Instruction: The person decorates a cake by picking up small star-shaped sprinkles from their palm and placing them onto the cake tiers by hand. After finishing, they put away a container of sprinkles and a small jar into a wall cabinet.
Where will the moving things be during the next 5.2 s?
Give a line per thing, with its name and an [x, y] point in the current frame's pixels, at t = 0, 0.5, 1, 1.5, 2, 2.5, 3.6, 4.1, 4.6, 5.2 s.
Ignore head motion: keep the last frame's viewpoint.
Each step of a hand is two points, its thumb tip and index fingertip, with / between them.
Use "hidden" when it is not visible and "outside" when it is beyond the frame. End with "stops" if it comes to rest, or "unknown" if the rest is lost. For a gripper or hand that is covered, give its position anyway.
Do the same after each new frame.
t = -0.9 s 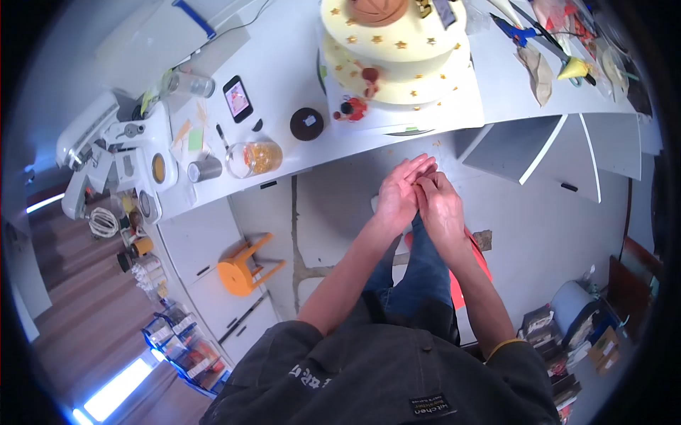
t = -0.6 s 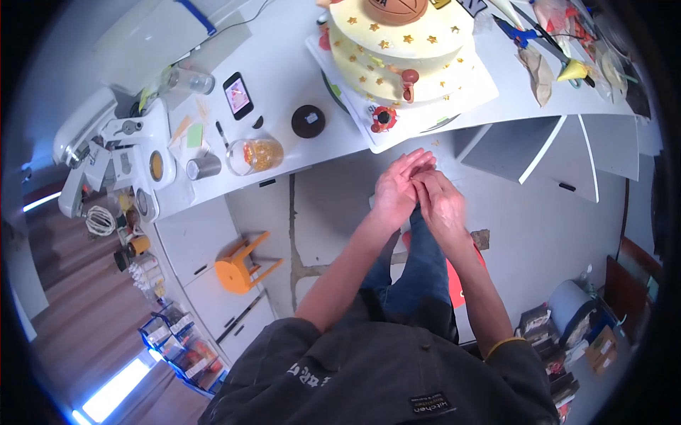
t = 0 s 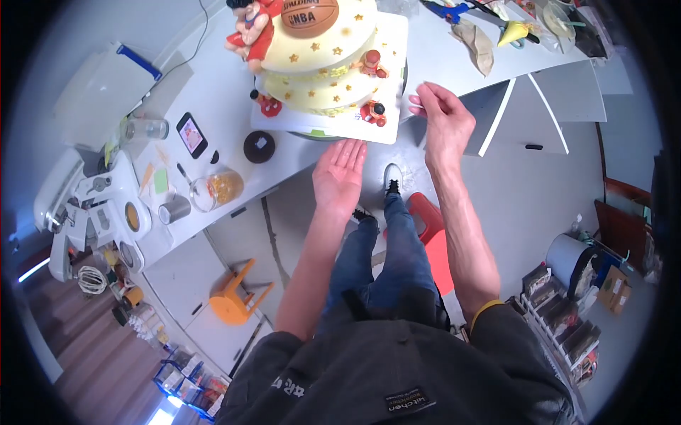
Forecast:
round black container lid: [259, 147] [259, 147] [259, 147] [259, 147] [259, 147] [259, 147] [207, 251] [139, 301] hidden hidden
left hand: [331, 145]/[346, 136] [351, 152]/[351, 127] [337, 174]/[340, 155] [298, 264]/[297, 252] [316, 294]/[318, 286] [240, 253]/[237, 242] [215, 263]/[187, 243] [154, 300]/[130, 308] unknown
right hand: [424, 91]/[425, 89] [474, 166]/[470, 167] [496, 98]/[492, 91] [380, 20]/[369, 8] [253, 210]/[243, 206] [199, 186]/[193, 181] [198, 279]/[170, 263] [135, 332]/[114, 316] unknown

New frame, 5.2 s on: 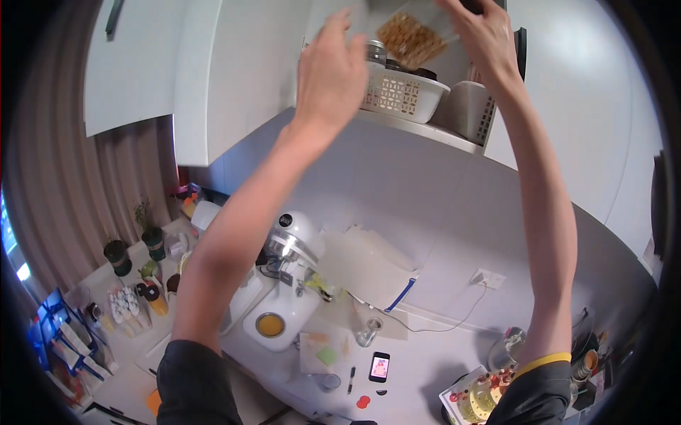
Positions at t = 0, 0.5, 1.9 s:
round black container lid: [468, 5] [411, 60] hidden
small jar with silver lid: [331, 382] [331, 382] [375, 386]
left hand: [365, 41]/[347, 14] [347, 56]/[347, 57] [379, 384]/[379, 359]
right hand: outside [399, 63]/[415, 66] [390, 376]/[404, 359]

